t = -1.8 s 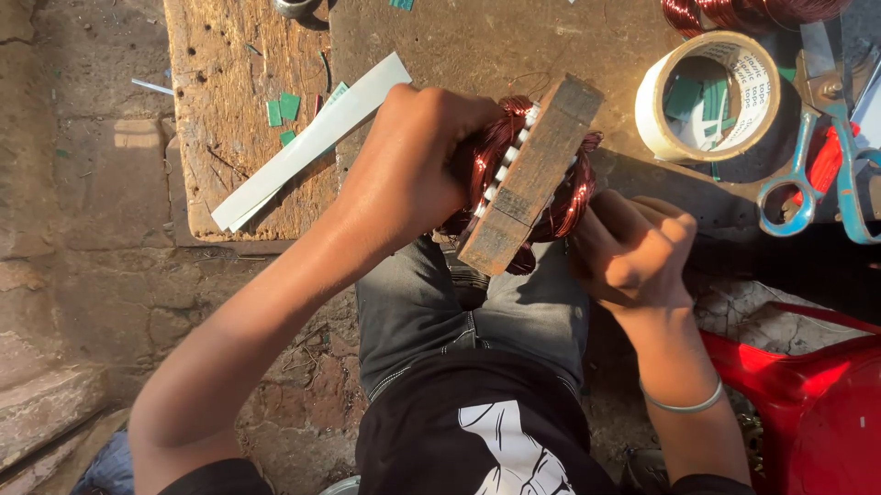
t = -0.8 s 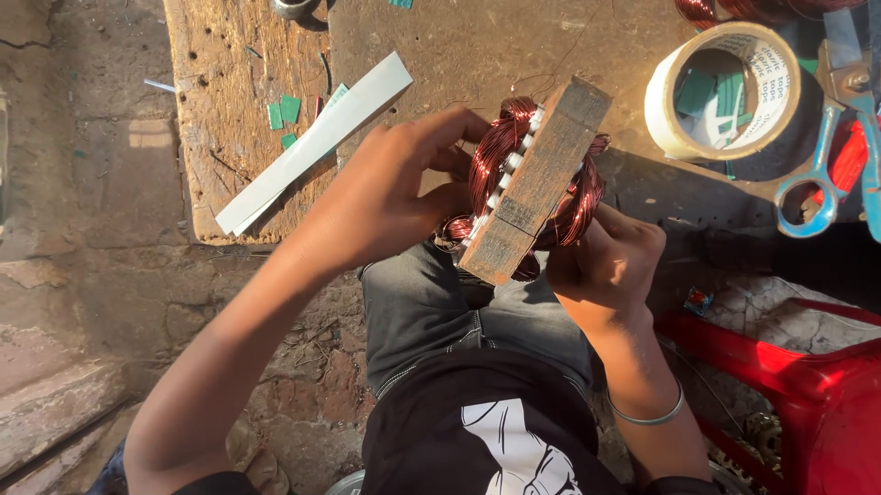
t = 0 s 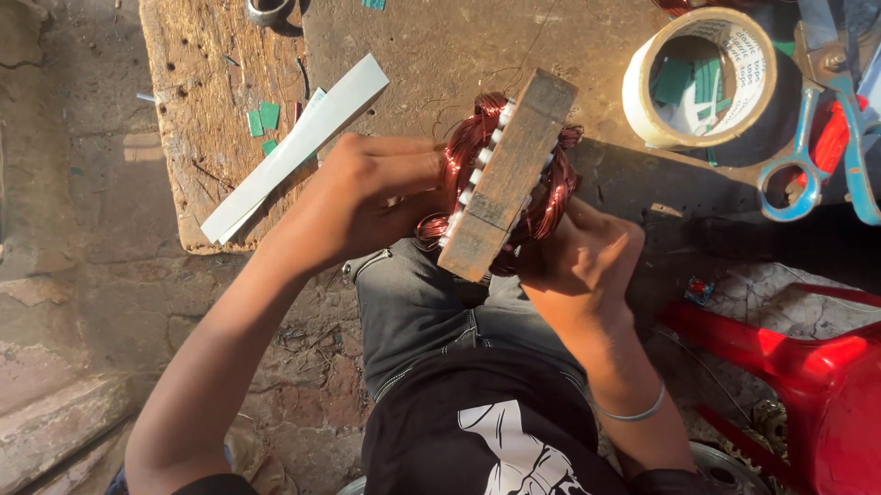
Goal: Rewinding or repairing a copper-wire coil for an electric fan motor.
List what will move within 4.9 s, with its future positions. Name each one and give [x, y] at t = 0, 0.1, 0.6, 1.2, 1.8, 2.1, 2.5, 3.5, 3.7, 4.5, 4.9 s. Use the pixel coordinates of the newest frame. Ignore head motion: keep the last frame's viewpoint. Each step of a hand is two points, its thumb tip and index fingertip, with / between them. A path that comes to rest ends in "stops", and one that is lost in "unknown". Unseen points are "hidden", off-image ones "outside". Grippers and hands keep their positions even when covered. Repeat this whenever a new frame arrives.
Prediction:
left hand: [445, 206]/[456, 179] [438, 203]/[454, 180] [465, 195]/[468, 173] [449, 186]/[462, 161] [473, 194]/[479, 155] [458, 198]/[443, 184] [464, 180]/[480, 142] [468, 174]/[460, 163] [466, 180]/[462, 159] [475, 172]/[472, 143] [466, 177]/[483, 133]
right hand: [517, 212]/[537, 193] [548, 215]/[535, 216] [550, 201]/[542, 201] [484, 225]/[516, 211] [537, 207]/[536, 200] [542, 211]/[529, 193] [546, 210]/[538, 165] [537, 218]/[550, 225] [541, 214]/[541, 200] [545, 210]/[552, 219] [646, 183]/[652, 199]

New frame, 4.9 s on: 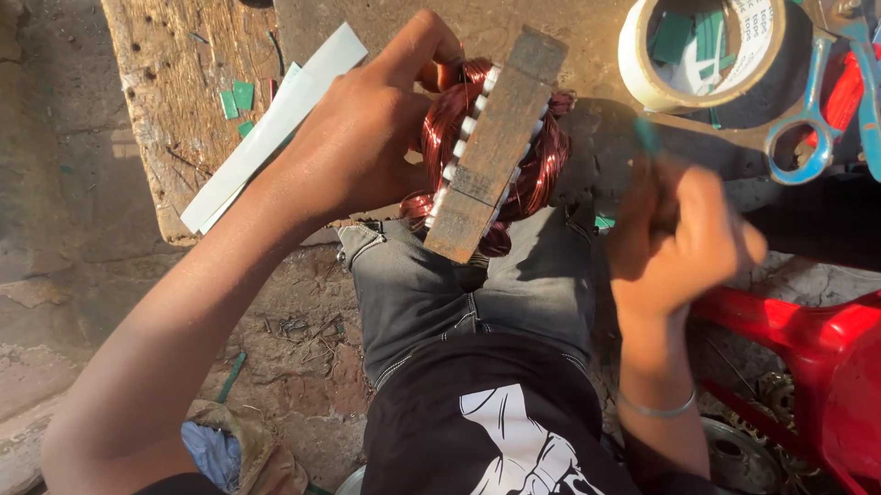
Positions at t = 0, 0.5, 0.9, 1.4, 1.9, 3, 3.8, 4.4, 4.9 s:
motor stator with copper coils: [494, 146] [500, 142] [502, 150] [506, 143] [508, 150] [507, 151] [513, 159] [510, 149] [529, 158]
folded green insulation piece: [646, 136] [630, 112] stops
left hand: [454, 157]/[469, 108] [456, 160]/[465, 117] [453, 170]/[478, 128] [451, 162]/[466, 127] [462, 157]/[475, 122] [463, 161]/[472, 113] [473, 166]/[474, 122] [462, 159]/[483, 115] [478, 148]/[483, 114]
right hand: [650, 154]/[656, 171] [522, 186]/[526, 172] [507, 202]/[504, 162] [509, 198]/[500, 145] [517, 203]/[509, 141] [510, 202]/[509, 149] [503, 199]/[503, 146] [516, 190]/[516, 141] [511, 209]/[500, 167]

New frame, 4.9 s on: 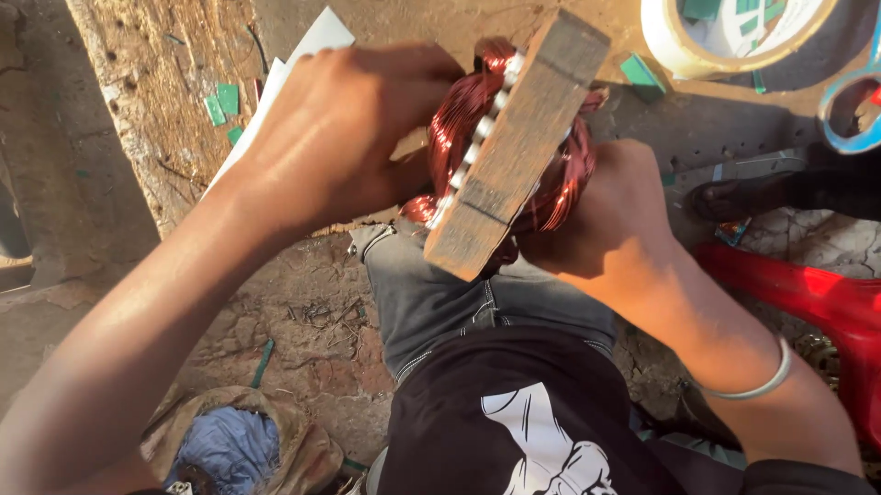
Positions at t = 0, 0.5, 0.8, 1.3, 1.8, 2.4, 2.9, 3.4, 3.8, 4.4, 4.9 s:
motor stator with copper coils: [515, 144] [519, 141] [491, 128] [501, 132] [493, 130] [526, 155] [479, 133] [487, 133] [487, 140] [493, 133] [490, 132]
left hand: [456, 138]/[457, 98] [466, 143]/[468, 101] [456, 123]/[458, 90] [433, 145]/[460, 91] [436, 134]/[453, 102] [457, 148]/[463, 119] [429, 132]/[425, 110] [440, 140]/[446, 103] [434, 150]/[435, 121] [447, 150]/[440, 122] [468, 125]/[461, 75]
right hand: [501, 201]/[482, 158] [492, 203]/[494, 154] [531, 183]/[519, 145] [512, 202]/[507, 156] [512, 207]/[522, 168] [489, 231]/[498, 159] [532, 186]/[512, 130] [512, 208]/[510, 154] [483, 214]/[508, 117] [507, 204]/[502, 165] [526, 195]/[518, 164]

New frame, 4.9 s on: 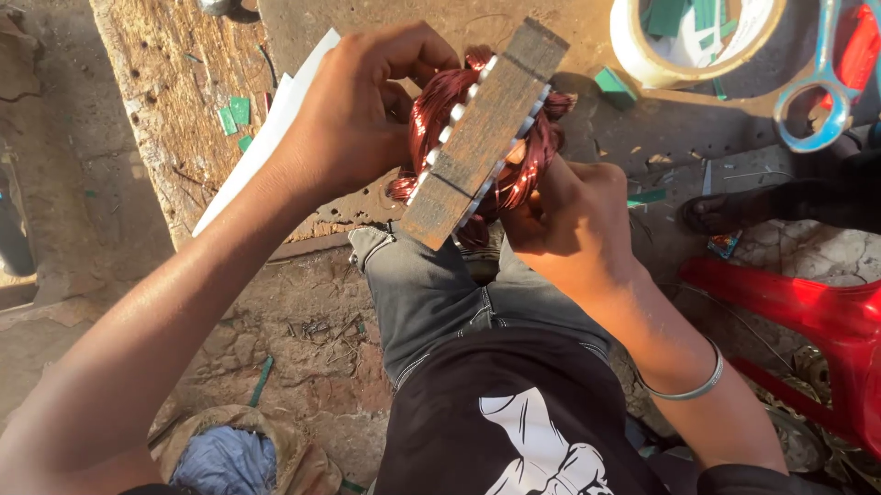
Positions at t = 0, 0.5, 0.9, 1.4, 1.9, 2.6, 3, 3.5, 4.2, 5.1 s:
motor stator with copper coils: [483, 135] [488, 137] [507, 131] [512, 148] [510, 140] [498, 144] [494, 143] [489, 150] [511, 160] [496, 143]
left hand: [462, 127]/[456, 82] [465, 116]/[449, 82] [467, 120]/[465, 85] [463, 138]/[461, 102] [480, 125]/[477, 75] [460, 127]/[469, 79] [470, 127]/[466, 93] [434, 166]/[451, 121] [446, 139]/[462, 103] [458, 145]/[444, 107]
right hand: [518, 194]/[510, 165] [497, 206]/[504, 122] [487, 197]/[486, 140] [473, 229]/[477, 176] [546, 163]/[606, 103] [516, 148]/[535, 131] [536, 152]/[558, 105] [495, 193]/[492, 149] [450, 231]/[477, 145] [500, 204]/[485, 190]

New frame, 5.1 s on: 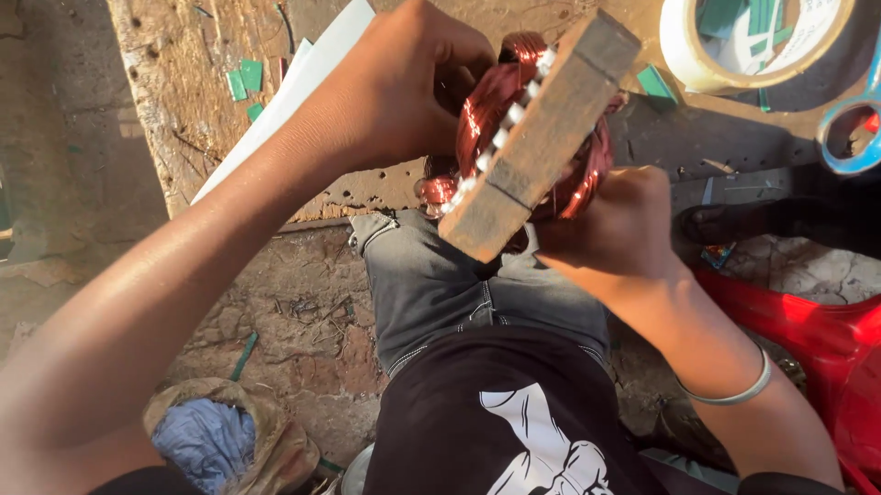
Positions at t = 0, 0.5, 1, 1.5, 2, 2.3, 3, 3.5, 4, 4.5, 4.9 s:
motor stator with copper coils: [538, 136] [537, 131] [539, 134] [543, 135] [530, 125] [503, 121] [520, 141] [520, 141] [520, 141] [533, 140] [537, 137]
small green insulation strip: hidden hidden hidden hidden hidden hidden [601, 270] [531, 313] [526, 296] hidden hidden
left hand: [494, 134]/[484, 93] [501, 139]/[488, 95] [513, 121]/[488, 95] [530, 110]/[497, 89] [508, 111]/[478, 89] [473, 103]/[472, 68] [460, 286]/[444, 275] [519, 329]/[520, 308] [491, 306]/[510, 302] [473, 109]/[471, 18] [485, 122]/[499, 45]
right hand: [530, 199]/[519, 184] [525, 185]/[565, 110] [548, 180]/[560, 130] [570, 195]/[570, 187] [639, 159]/[641, 159] [770, 39]/[786, 6] [634, 265]/[644, 274] [553, 306]/[553, 308] [537, 298]/[541, 285] [561, 187]/[562, 188] [528, 179]/[541, 144]

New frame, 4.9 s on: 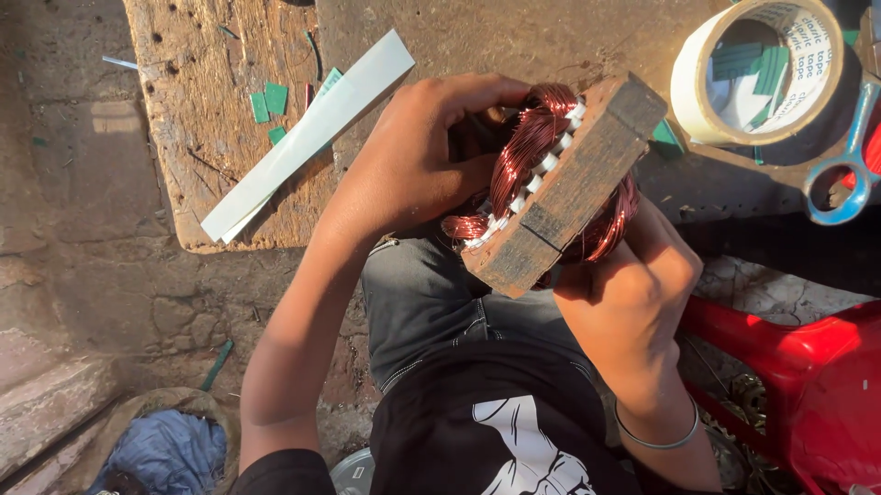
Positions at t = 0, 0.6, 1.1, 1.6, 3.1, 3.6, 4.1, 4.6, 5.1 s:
left hand: [509, 162]/[527, 90] [513, 171]/[526, 95] [516, 174]/[529, 97] [521, 172]/[528, 96] [521, 171]/[536, 101] [515, 169]/[522, 103] [531, 172]/[564, 88] [540, 163]/[576, 94] [500, 204]/[576, 102]
right hand: [551, 221]/[569, 192] [571, 233]/[572, 203] [509, 221]/[558, 192] [505, 243]/[567, 186] [543, 232]/[556, 223] [523, 235]/[569, 178] [574, 229]/[571, 214] [593, 209]/[594, 202] [546, 220]/[572, 190]

